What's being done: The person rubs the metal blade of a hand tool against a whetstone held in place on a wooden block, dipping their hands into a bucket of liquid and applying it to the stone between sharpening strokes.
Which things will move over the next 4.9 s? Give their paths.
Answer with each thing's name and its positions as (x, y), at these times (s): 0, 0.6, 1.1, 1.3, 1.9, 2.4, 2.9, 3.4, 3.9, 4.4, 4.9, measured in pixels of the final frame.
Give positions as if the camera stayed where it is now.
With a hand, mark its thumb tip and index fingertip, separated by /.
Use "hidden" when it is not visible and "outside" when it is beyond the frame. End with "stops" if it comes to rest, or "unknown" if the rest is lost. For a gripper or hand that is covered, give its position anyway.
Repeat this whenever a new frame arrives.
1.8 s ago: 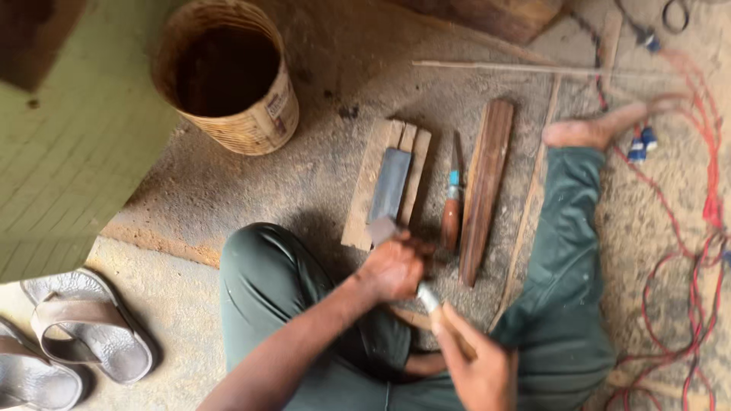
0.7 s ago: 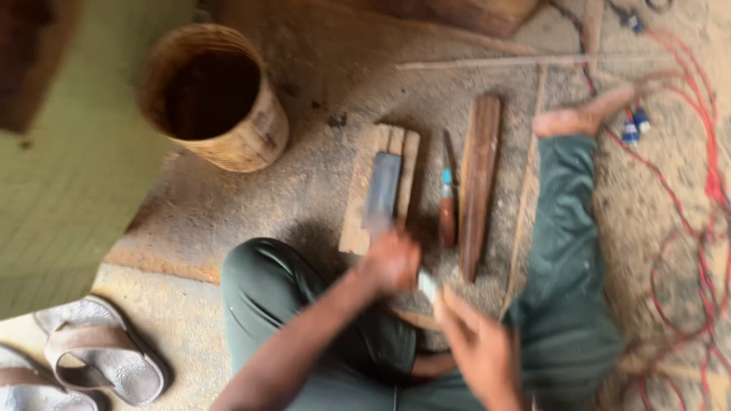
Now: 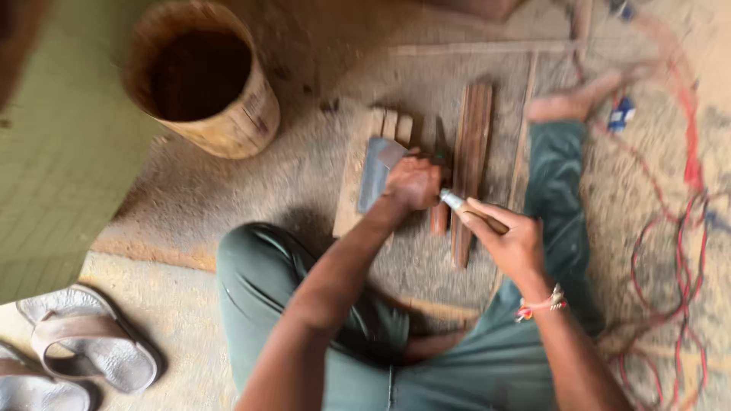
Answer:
wide chisel with wooden handle: (436, 191) (441, 176) (438, 173) (443, 182) (420, 221) (400, 232) (396, 236) (396, 238) (398, 240) (412, 232) (425, 223)
left hand: (438, 185)/(429, 185) (443, 162)/(437, 170) (442, 182)/(438, 165) (441, 178)/(438, 178) (374, 178)/(355, 143) (346, 171)/(332, 154) (351, 173)/(339, 158) (342, 167)/(345, 166) (343, 176)/(354, 178) (326, 162)/(347, 170) (202, 36)/(196, 44)
right hand: (463, 222)/(467, 202) (464, 204)/(469, 183) (468, 199)/(472, 179) (460, 225)/(468, 208) (427, 275)/(434, 265) (417, 282)/(427, 274) (416, 285)/(425, 275) (416, 286)/(427, 275) (419, 286)/(429, 275) (426, 283)/(434, 274) (433, 275)/(441, 267)

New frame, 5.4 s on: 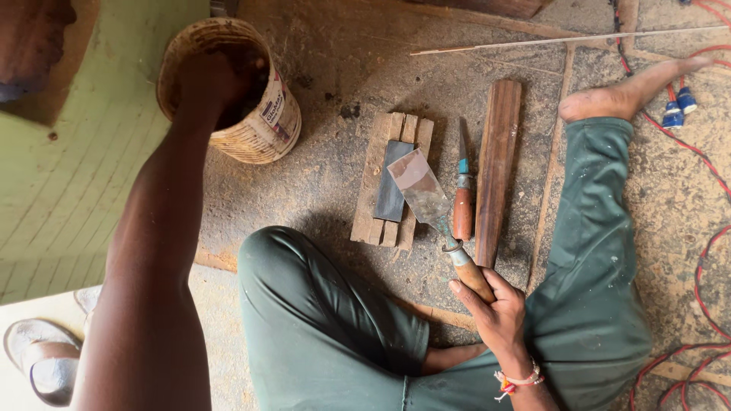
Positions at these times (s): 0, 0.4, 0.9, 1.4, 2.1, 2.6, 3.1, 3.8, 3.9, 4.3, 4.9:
wide chisel with wooden handle: (445, 231) (443, 229) (441, 229) (444, 226) (447, 222) (446, 226) (453, 237) (445, 271) (446, 271) (453, 273) (464, 237)
left hand: (246, 60)/(239, 68) (257, 69)/(240, 83) (254, 79)/(223, 68) (233, 155)/(305, 103) (276, 144)/(349, 101) (412, 185)/(422, 162) (424, 198)/(425, 163) (438, 211)/(422, 215) (441, 215)/(424, 220) (427, 222)/(425, 219) (348, 154)/(363, 156)
right hand: (455, 284)/(465, 272) (454, 283)/(463, 271) (453, 283)/(463, 270) (455, 281)/(465, 271) (454, 277)/(454, 276) (453, 278)/(456, 274) (464, 291)/(446, 288) (468, 304)/(447, 323) (469, 305)/(449, 325) (477, 307)/(451, 317) (474, 280)/(457, 295)

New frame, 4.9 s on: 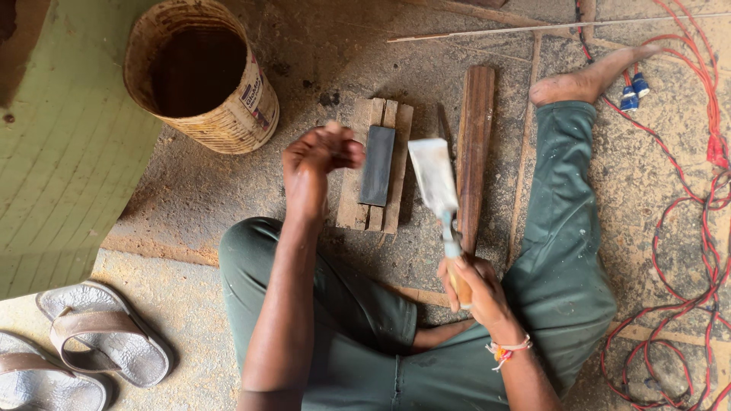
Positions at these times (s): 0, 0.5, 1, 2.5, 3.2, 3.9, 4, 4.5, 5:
wide chisel with wooden handle: (447, 220) (433, 222) (428, 240) (422, 263) (437, 208) (448, 171) (436, 209) (429, 191) (425, 177)
left hand: (330, 139)/(346, 140) (465, 209)/(451, 196) (453, 228)/(419, 220) (452, 243)/(431, 230) (436, 214)/(434, 201) (445, 170)/(440, 168) (442, 203)/(430, 198) (429, 193)/(425, 180) (435, 179)/(439, 156)
right hand: (458, 261)/(442, 277) (447, 257)/(464, 236) (447, 269)/(452, 248) (438, 292)/(446, 271) (470, 239)/(470, 220) (473, 201)/(480, 181) (458, 245)/(463, 225) (454, 231)/(457, 211) (446, 207)/(450, 188)

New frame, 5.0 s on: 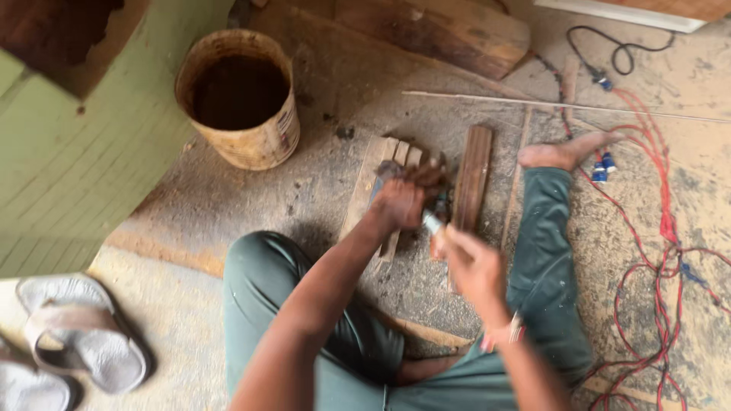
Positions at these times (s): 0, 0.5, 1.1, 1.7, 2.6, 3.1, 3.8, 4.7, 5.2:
wide chisel with wooden handle: (424, 213) (428, 206) (432, 213) (416, 261) (422, 204) (422, 204) (422, 259) (443, 207) (442, 213)
left hand: (431, 217)/(436, 197) (439, 212)/(445, 185) (435, 214)/(428, 203) (409, 256)/(431, 235) (414, 198)/(406, 193) (423, 202)/(421, 194) (423, 254)/(419, 243) (441, 202)/(432, 199) (436, 216)/(429, 212)
right hand: (443, 243)/(447, 226) (447, 233)/(452, 217) (451, 252)/(454, 233) (439, 299)/(444, 278) (444, 229)/(449, 212) (444, 235)/(449, 219) (444, 295)/(449, 278) (467, 232)/(473, 217) (462, 233)/(472, 218)

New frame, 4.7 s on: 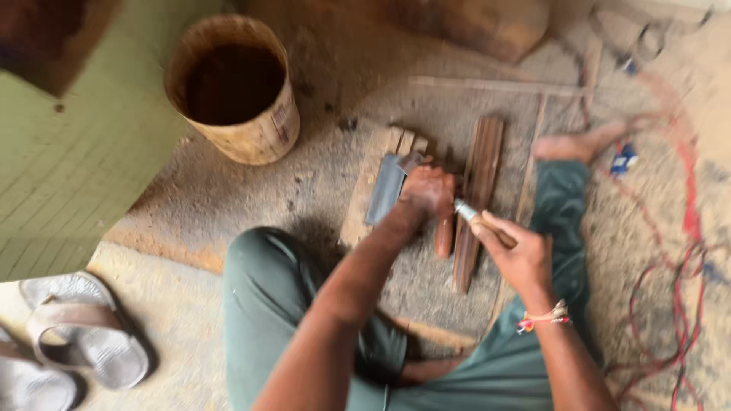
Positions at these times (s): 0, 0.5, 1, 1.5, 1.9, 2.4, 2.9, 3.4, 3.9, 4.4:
wide chisel with wooden handle: (452, 201) (450, 207) (437, 215) (429, 232) (413, 281) (446, 231) (450, 240) (459, 237) (432, 252) (434, 246)
left hand: (451, 195)/(441, 191) (445, 209)/(438, 204) (443, 219)/(421, 214) (422, 240)/(425, 214) (409, 279)/(431, 236) (350, 136)/(347, 80) (250, 67)/(249, 55) (386, 176)/(391, 167) (451, 237)/(450, 221) (453, 246)/(438, 232)
right hand: (476, 230)/(483, 213) (471, 231)/(482, 215) (462, 243)/(467, 227) (451, 266)/(452, 248) (432, 320)/(441, 300) (468, 273)/(478, 257) (472, 282)/(481, 272) (478, 279)/(486, 270) (454, 281)/(461, 271) (449, 271)/(450, 261)

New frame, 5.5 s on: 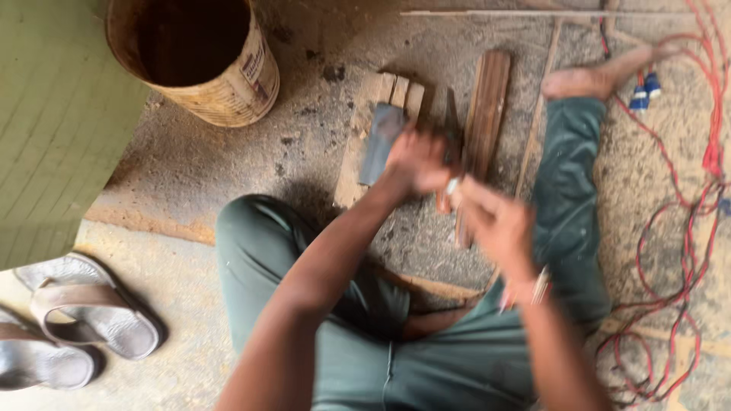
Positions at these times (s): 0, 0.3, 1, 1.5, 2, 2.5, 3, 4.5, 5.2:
wide chisel with wooden handle: (441, 176) (422, 254) (439, 208) (426, 215) (426, 227) (423, 235) (418, 243) (427, 248) (441, 207)
left hand: (459, 177)/(436, 158) (437, 255)/(411, 226) (458, 189)/(444, 177) (436, 210)/(416, 187) (445, 222)/(417, 211) (435, 231)/(412, 209) (427, 238)/(390, 241) (450, 241)/(412, 229) (461, 191)/(429, 188)
right hand: (463, 202)/(467, 181) (437, 285)/(444, 264) (459, 238)/(464, 219) (445, 244)/(451, 225) (450, 253)/(454, 235) (442, 263)/(450, 241) (438, 268)/(446, 248) (443, 275)/(450, 255) (458, 235)/(464, 217)

